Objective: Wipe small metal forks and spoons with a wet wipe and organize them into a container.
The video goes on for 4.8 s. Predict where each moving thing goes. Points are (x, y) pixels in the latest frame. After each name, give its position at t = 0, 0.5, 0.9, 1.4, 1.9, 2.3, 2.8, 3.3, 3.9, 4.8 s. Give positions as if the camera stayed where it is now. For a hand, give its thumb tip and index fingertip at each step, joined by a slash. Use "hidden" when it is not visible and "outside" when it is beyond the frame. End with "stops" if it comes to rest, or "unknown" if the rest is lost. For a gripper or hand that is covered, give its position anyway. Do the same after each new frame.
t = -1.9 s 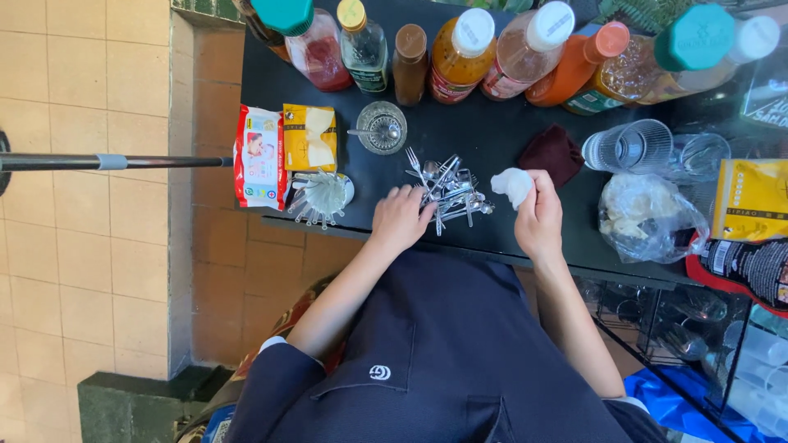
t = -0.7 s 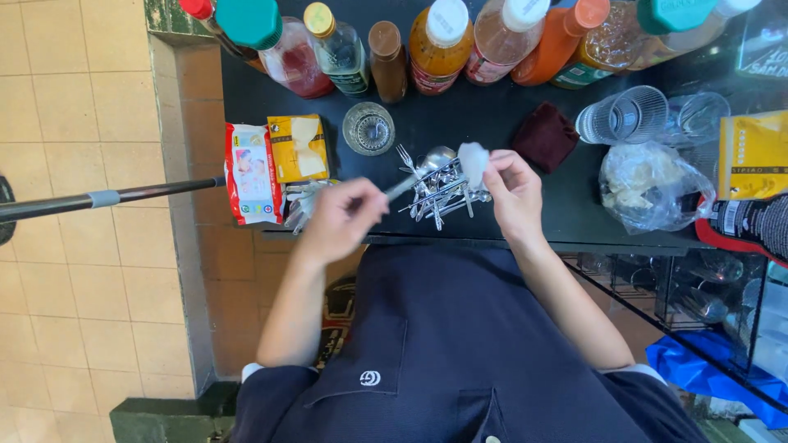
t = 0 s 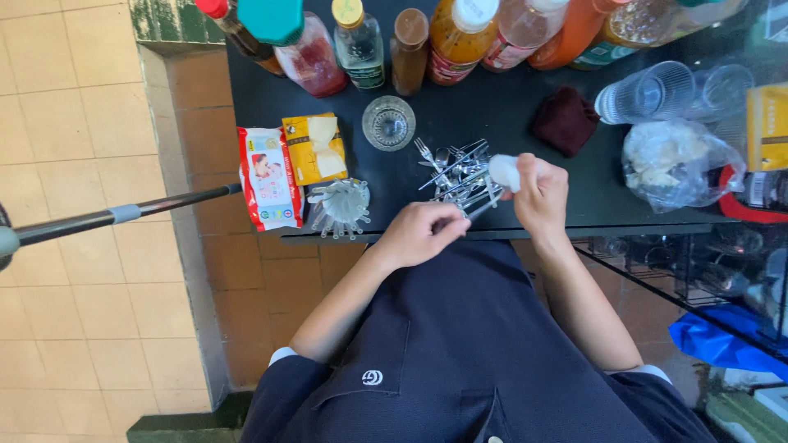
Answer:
white wet wipe: (504, 172) (515, 169) (522, 183) (569, 194) (617, 193) (612, 199) (588, 206) (582, 203) (602, 188) (612, 196)
long metal spoon: (480, 208) (472, 192) (483, 208) (503, 203) (524, 195) (514, 209) (516, 208) (513, 210) (456, 178) (509, 158)
left hand: (466, 225)/(458, 232) (468, 216)/(467, 229) (493, 229)/(485, 239) (529, 228)/(520, 243) (556, 230)/(545, 242) (560, 233)/(546, 244) (559, 233)/(545, 244) (559, 237)/(544, 246) (481, 201)/(475, 210) (522, 189)/(495, 145)
right hand: (523, 155)/(500, 170) (538, 159)/(500, 154) (528, 173)/(518, 176) (574, 185)/(572, 173) (628, 182)/(641, 180) (659, 204)/(635, 210) (603, 191)/(588, 196) (591, 192)/(576, 191) (622, 183)/(602, 188) (622, 186)/(608, 188)

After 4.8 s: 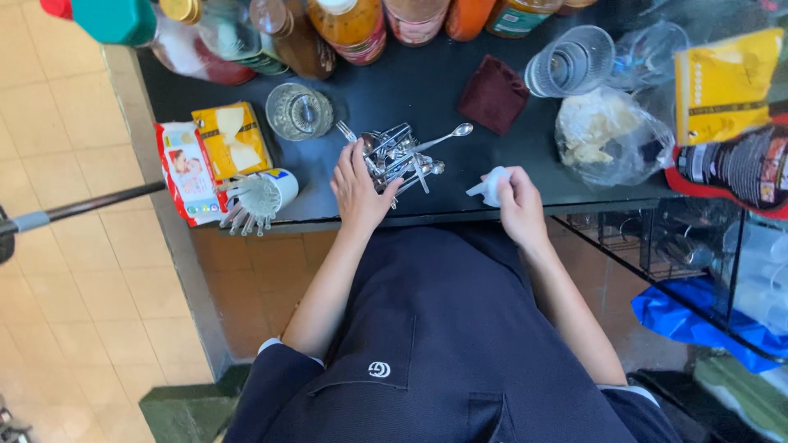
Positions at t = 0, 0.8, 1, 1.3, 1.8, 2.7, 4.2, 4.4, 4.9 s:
white wet wipe: (491, 187) (415, 193) (404, 193) (327, 172) (331, 168) (335, 163) (403, 154) (374, 169) (371, 166)
long metal spoon: (433, 141) (433, 141) (433, 141) (433, 141) (433, 141) (386, 161) hidden hidden hidden
small metal tongs: (390, 138) (371, 136) (349, 133) (342, 149) (277, 90) (278, 122) stops
clear patterned glass: (299, 111) (299, 111) (299, 111) (299, 111) (299, 111) (296, 126) (301, 132) stops
small metal utensil: hidden hidden hidden hidden hidden hidden (394, 132) (369, 151) (365, 150)
left hand: (400, 183)/(357, 140) (344, 161)/(341, 162) (316, 163)/(318, 166) (297, 182)/(298, 180) (269, 162)/(228, 149) (279, 158)/(212, 136) (282, 176)/(246, 149) stops
right hand: (499, 177)/(490, 178) (420, 180)/(404, 177) (410, 176)/(394, 179) (310, 173)/(310, 144) (250, 99)/(255, 84) (324, 180)/(326, 160) (388, 144)/(400, 149) (356, 169)/(381, 176) (359, 175)/(384, 158)

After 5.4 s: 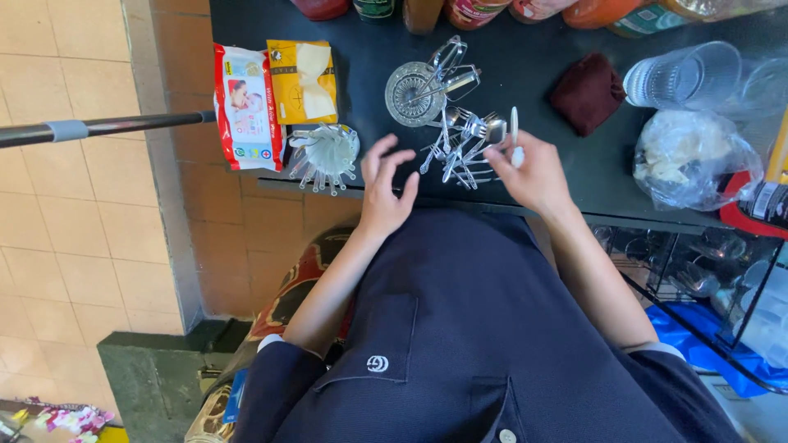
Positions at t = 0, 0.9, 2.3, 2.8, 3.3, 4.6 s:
white wet wipe: (517, 156) (478, 144) (505, 137) (555, 146) (512, 189) hidden
small metal fork: hidden hidden (469, 145) (505, 118) (477, 168) (403, 108)
left hand: (416, 175)/(411, 154) (398, 148)/(390, 142) (436, 177)/(437, 169) (458, 181)/(460, 168) (449, 165)/(465, 167) (384, 187)/(378, 146)
right hand: (487, 154)/(496, 152) (452, 126)/(440, 119) (491, 129)/(489, 125) (533, 137)/(532, 133) (490, 180)/(492, 178) (410, 123)/(414, 126)

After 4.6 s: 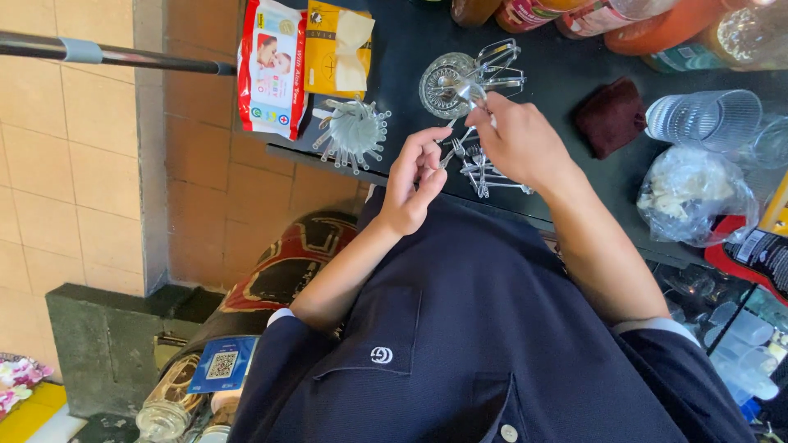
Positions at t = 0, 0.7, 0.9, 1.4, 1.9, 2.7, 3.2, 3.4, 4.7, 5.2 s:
white wet wipe: hidden (485, 119) (490, 121) (511, 156) (525, 181) (540, 179) (533, 178) (540, 187) (584, 158) (581, 162)
left hand: (445, 175)/(446, 132) (455, 166)/(460, 152) (467, 173)/(472, 169) (471, 166)/(470, 126) (487, 154)/(483, 138) (471, 155)/(477, 136) (503, 179)/(504, 170) (518, 188)/(513, 181) (473, 177)/(462, 168) (483, 172)/(465, 167)
right hand: (477, 115)/(477, 119) (478, 112)/(475, 94) (492, 114)/(477, 94) (555, 175)/(546, 162) (513, 175)/(522, 174) (526, 167)/(529, 168) (517, 167)/(520, 165) (521, 174)/(513, 164) (564, 135)/(560, 134) (484, 190)/(503, 183)

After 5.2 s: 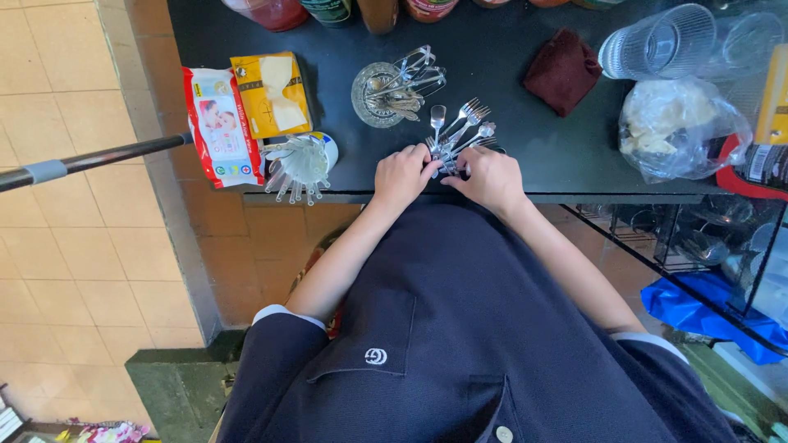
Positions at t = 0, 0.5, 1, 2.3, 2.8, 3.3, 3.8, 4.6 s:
white wet wipe: (518, 131) (520, 135) (522, 138) hidden (497, 126) (548, 125) (456, 162) (402, 171)
small metal fork: (451, 165) (455, 158) (496, 104) hidden hidden hidden hidden hidden
small metal fork: hidden hidden (455, 153) (455, 153) (458, 147) (484, 128) (410, 200) (346, 140)
left hand: (441, 163)/(423, 164) (436, 155)/(425, 157) (408, 158)/(403, 162) (399, 146)/(400, 152) (406, 145)/(404, 150) (414, 155)/(402, 147) (421, 190)/(424, 199) (364, 141)/(382, 154)
right hand: (446, 181)/(464, 168) (460, 168)/(472, 164) (509, 130)/(514, 125) (471, 153)/(466, 138) (473, 124)/(484, 115) (511, 118)/(521, 113) (416, 165)/(420, 154) (375, 164)/(380, 150)

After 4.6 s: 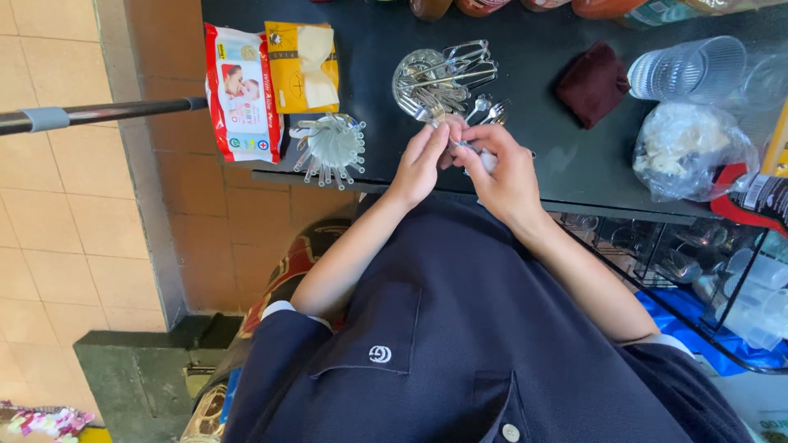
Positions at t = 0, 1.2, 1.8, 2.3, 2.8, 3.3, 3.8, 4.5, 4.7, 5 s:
white wet wipe: (486, 161) (566, 122) (533, 120) (540, 118) (536, 121) (610, 137) (537, 169) (494, 124) (483, 113) (532, 106)
small metal fork: (489, 124) (489, 124) (493, 117) (486, 124) (481, 130) (536, 137) (462, 134) (471, 100) (458, 95) hidden
left hand: (441, 126)/(455, 141) (464, 153)/(455, 150) (484, 156)/(491, 130) (484, 159)/(492, 139) (484, 159)/(485, 152) (497, 162)/(502, 146) (474, 136)/(490, 146) (459, 140)/(475, 125) (446, 140)/(462, 130) (450, 146)/(447, 140)
right hand: (460, 150)/(466, 137) (545, 101)/(542, 106) (509, 115)/(535, 97) (520, 107)/(527, 108) (516, 116)/(529, 114) (586, 122)/(608, 115) (499, 174)/(520, 131) (490, 103)/(487, 110) (464, 99)/(474, 98) (509, 83)/(504, 78)

